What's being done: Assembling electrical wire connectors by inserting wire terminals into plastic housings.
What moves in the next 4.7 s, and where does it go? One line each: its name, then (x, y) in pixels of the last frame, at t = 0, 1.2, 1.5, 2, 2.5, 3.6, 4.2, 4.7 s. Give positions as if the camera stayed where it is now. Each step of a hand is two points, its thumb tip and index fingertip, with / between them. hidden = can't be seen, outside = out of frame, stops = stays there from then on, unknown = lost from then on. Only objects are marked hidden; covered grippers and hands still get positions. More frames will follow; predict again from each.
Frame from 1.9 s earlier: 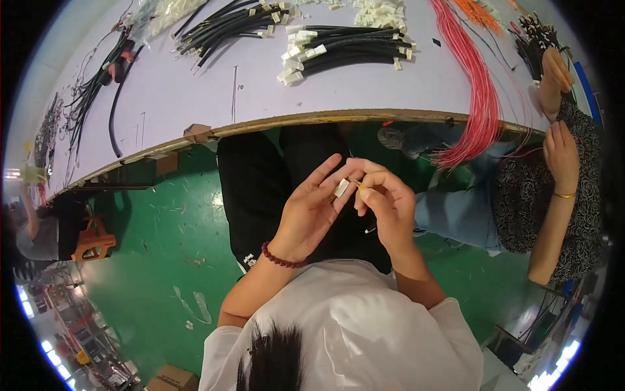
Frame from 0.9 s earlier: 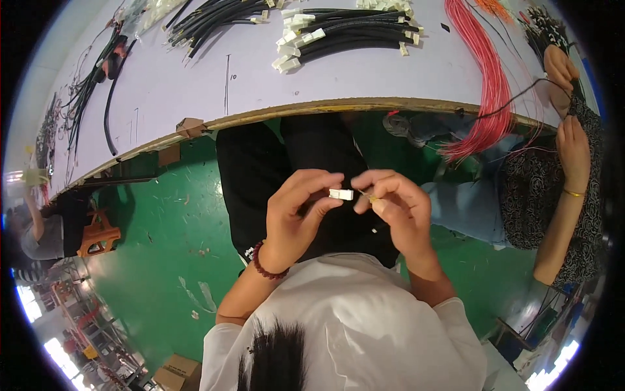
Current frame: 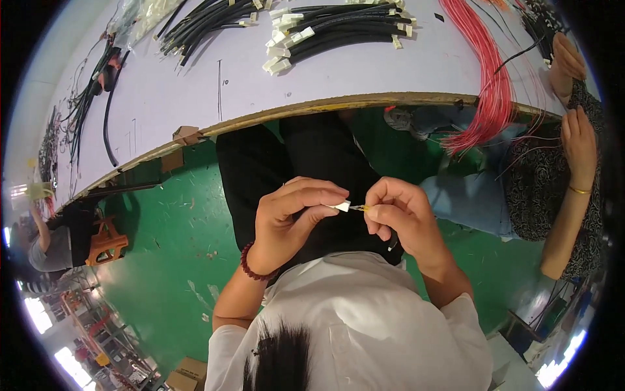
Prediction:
white plastic connector housing: (341, 206) (341, 206) (344, 215) (340, 198) (330, 194) (284, 110) (315, 182) hidden
black sleeved cable with yellow wires: (388, 227) (385, 220) (385, 237) (382, 204) (369, 200) (340, 101) (361, 209) (365, 211)
left hand: (334, 210)/(339, 200) (338, 212)/(339, 195) (343, 218)/(345, 205) (338, 207)/(340, 191) (334, 202)/(334, 192) (273, 117)/(283, 103) (314, 178)/(327, 174) (320, 181)/(330, 174)
right hand: (372, 210)/(370, 213) (371, 216)/(374, 210) (369, 220)/(368, 217) (359, 205)/(358, 204) (347, 198)/(349, 195) outside (334, 183)/(336, 174) (342, 188)/(336, 182)

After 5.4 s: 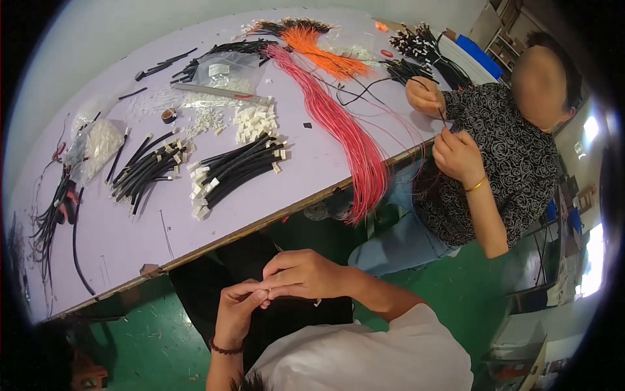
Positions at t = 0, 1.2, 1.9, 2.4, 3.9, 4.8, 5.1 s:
white plastic connector housing: hidden (263, 280) (271, 289) (275, 287) hidden hidden hidden
black sleeved cable with yellow wires: (293, 297) (288, 282) (289, 290) (289, 290) hidden hidden hidden
black sleeved cable with yellow wires: hidden hidden hidden hidden (148, 177) (220, 244) (226, 271)
left hand: (264, 292)/(269, 288) (262, 284)/(263, 266) (270, 296)/(267, 288) (272, 291)/(270, 286) (156, 176)/(153, 166) (170, 261)/(165, 242) (185, 272)/(192, 265)
right hand: (274, 296)/(264, 286) (279, 287)/(273, 274) (279, 295)/(273, 279) (280, 296)/(273, 280) (227, 134)/(223, 133) (245, 243)/(238, 239) (259, 278)/(250, 267)

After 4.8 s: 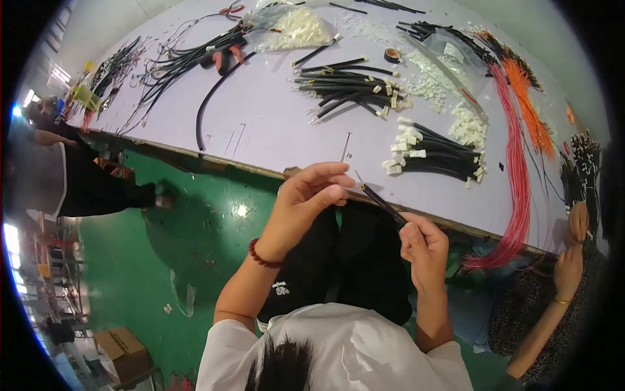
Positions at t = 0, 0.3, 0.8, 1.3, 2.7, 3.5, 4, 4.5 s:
black sleeved cable with yellow wires: (385, 206) (375, 234) (392, 285) (400, 285) (395, 273) stops
left hand: (338, 188)/(341, 166) (345, 209)/(354, 207) (366, 261)/(371, 257) (375, 271)/(376, 266) (378, 253)/(375, 255) (376, 251)/(374, 252) (381, 253)/(376, 257) (381, 259)/(378, 257)
right hand: (410, 225)/(402, 214) (391, 258)/(388, 242) (381, 269)/(391, 267) (385, 274)/(392, 268) (389, 259)/(395, 258) (387, 266)/(391, 263) (384, 267)/(390, 266) (389, 268)/(394, 267)

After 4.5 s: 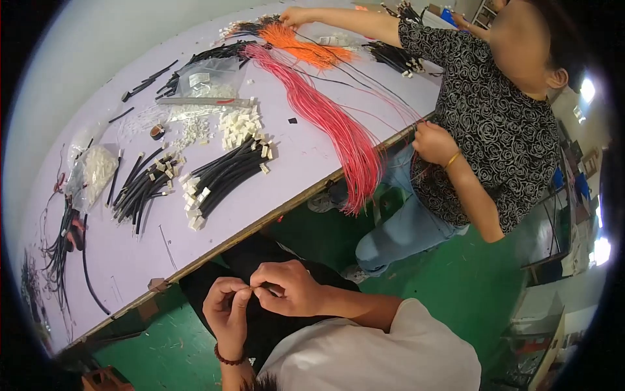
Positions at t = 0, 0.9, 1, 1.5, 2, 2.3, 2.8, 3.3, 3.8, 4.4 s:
black sleeved cable with yellow wires: (273, 289) (274, 287) (274, 287) (286, 279) (295, 249) (304, 245) (299, 234) (309, 241) (279, 283) (280, 296)
white plastic connector housing: hidden hidden hidden hidden hidden hidden hidden (229, 127) (239, 271) (244, 300)
left hand: (248, 289)/(244, 290) (246, 287)/(244, 289) (247, 286)/(246, 289) (263, 282)/(258, 280) (184, 169)/(185, 160) (201, 145)/(201, 138) (229, 124)/(230, 115) (234, 138)/(233, 123) (246, 280)/(238, 264) (246, 303)/(242, 295)
right hand: (258, 291)/(258, 287) (258, 288)/(258, 285) (258, 289)/(259, 285) (271, 283)/(271, 280) (281, 250)/(281, 250) (297, 231)/(295, 230) (288, 219)/(288, 220) (297, 226)/(296, 223) (273, 273)/(270, 271) (267, 298)/(269, 297)

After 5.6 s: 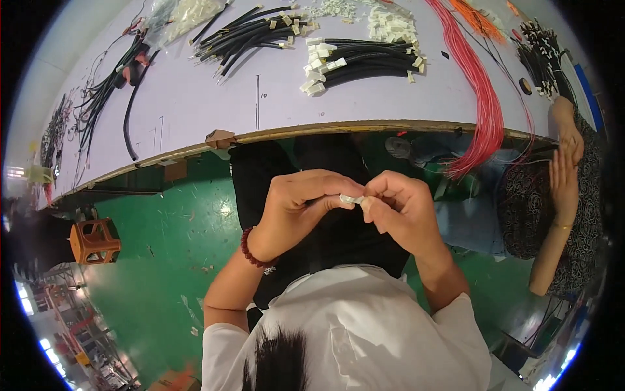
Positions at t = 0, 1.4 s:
black sleeved cable with yellow wires: (386, 205) (373, 203)
white plastic connector housing: (350, 199) (333, 200)
left hand: (349, 201)/(355, 190) (331, 203)/(335, 196)
right hand: (364, 201)/(364, 203) (350, 206)/(349, 201)

